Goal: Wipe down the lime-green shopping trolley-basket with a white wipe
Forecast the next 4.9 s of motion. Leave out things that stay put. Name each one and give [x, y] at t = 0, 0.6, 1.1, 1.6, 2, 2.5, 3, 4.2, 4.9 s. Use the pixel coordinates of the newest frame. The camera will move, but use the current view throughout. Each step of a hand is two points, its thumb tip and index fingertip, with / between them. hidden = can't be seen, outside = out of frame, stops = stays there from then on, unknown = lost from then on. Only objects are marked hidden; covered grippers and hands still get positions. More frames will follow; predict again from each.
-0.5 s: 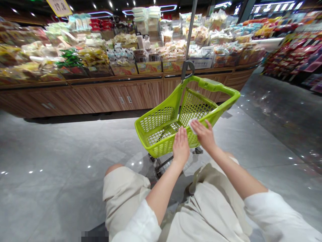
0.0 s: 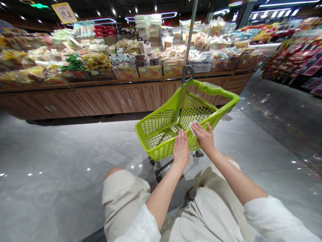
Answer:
white wipe: [193, 127] [185, 129] [187, 130] [186, 129] [186, 128] [186, 129] [187, 129] [208, 119] [209, 117]
right hand: [199, 133]/[191, 124] [196, 137]/[185, 130] [197, 135]/[186, 129] [196, 137]/[185, 130] [196, 135]/[187, 127] [194, 136]/[185, 129] [193, 136]/[185, 129] [216, 124]/[205, 117] [212, 125]/[206, 115]

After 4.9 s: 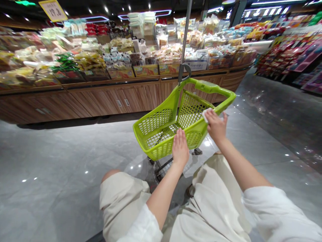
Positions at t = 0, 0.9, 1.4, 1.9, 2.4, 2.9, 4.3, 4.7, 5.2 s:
white wipe: [206, 114] [210, 113] [209, 114] [209, 114] [208, 114] [204, 117] [195, 123] [184, 126] [185, 127]
right hand: [209, 123]/[203, 113] [215, 120]/[208, 111] [215, 120]/[207, 112] [214, 120]/[206, 113] [214, 120]/[205, 112] [210, 123]/[200, 116] [203, 127]/[193, 122] [193, 134]/[183, 127] [193, 134]/[184, 127]

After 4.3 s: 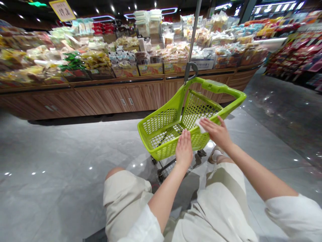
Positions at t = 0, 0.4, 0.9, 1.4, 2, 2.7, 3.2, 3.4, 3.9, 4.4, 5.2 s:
lime-green shopping trolley: [184, 122] [184, 122] [184, 122] [184, 122] [184, 122] [184, 122] [181, 123] [176, 122] [165, 128] [166, 133] [166, 133]
white wipe: [201, 125] [189, 127] [189, 128] [191, 129] [193, 128] [217, 114] [212, 116] [203, 118] [185, 127] [204, 118] [226, 112]
left hand: [189, 147]/[188, 132] [189, 147]/[188, 132] [189, 147]/[188, 132] [190, 147]/[188, 132] [189, 147]/[189, 132] [187, 147]/[186, 131] [177, 145]/[180, 131] [167, 140]/[166, 129] [159, 141]/[156, 129] [190, 143]/[190, 123] [197, 142]/[197, 123]
right hand: [209, 129]/[198, 123] [198, 136]/[187, 129] [198, 136]/[188, 128] [201, 136]/[191, 129] [205, 134]/[194, 126] [220, 122]/[213, 112] [220, 119]/[212, 113] [209, 124]/[200, 115] [191, 133]/[179, 126] [208, 127]/[198, 116] [231, 123]/[220, 110]

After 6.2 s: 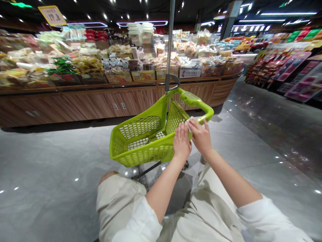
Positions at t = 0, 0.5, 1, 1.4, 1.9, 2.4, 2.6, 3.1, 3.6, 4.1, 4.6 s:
white wipe: [189, 123] [206, 114] [204, 116] [207, 115] [197, 120] [187, 124] [206, 115] [208, 115] [204, 116] [195, 120] [188, 123]
right hand: [197, 128]/[189, 121] [211, 120]/[202, 112] [208, 123]/[200, 113] [210, 123]/[202, 112] [202, 126]/[193, 117] [195, 130]/[185, 123] [211, 121]/[202, 113] [212, 122]/[203, 113] [209, 123]/[200, 114] [201, 127]/[192, 118] [196, 131]/[186, 122]

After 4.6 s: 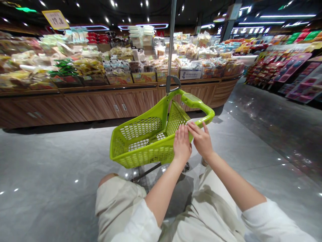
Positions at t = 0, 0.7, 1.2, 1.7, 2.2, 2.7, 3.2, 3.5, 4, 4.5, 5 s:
white wipe: [189, 124] [208, 116] [203, 119] [200, 121] [204, 119] [198, 122] [213, 118] [208, 118] [200, 122] [193, 124] [186, 126]
right hand: [197, 132]/[187, 123] [215, 123]/[205, 114] [209, 126]/[199, 118] [203, 127]/[194, 119] [208, 126]/[201, 115] [204, 128]/[195, 118] [219, 125]/[214, 112] [210, 126]/[205, 114] [205, 128]/[197, 118] [200, 130]/[191, 121] [194, 132]/[185, 125]

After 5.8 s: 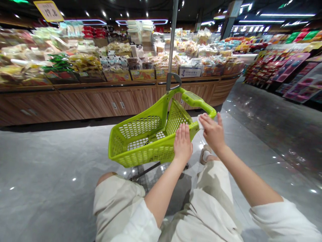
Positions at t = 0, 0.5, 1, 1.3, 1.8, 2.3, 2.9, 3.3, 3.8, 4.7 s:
lime-green shopping trolley: [159, 132] [159, 132] [159, 132] [159, 132] [159, 132] [162, 131] [166, 125] [164, 121] stops
white wipe: [200, 121] [196, 123] [190, 125] [193, 123] [190, 126] [214, 113] [192, 132] [160, 129] [159, 130] [175, 132]
left hand: [188, 142]/[187, 125] [189, 142]/[187, 125] [189, 141]/[188, 126] [189, 141]/[188, 125] [189, 142]/[188, 126] [195, 138]/[192, 126] [159, 125]/[161, 129] unknown
right hand: [206, 127]/[196, 118] [203, 130]/[193, 121] [199, 131]/[188, 124] [204, 129]/[194, 120] [202, 133]/[191, 123] [220, 116]/[209, 114] [196, 131]/[187, 132] [164, 129]/[160, 133] [162, 132]/[157, 130] [185, 139]/[175, 125]

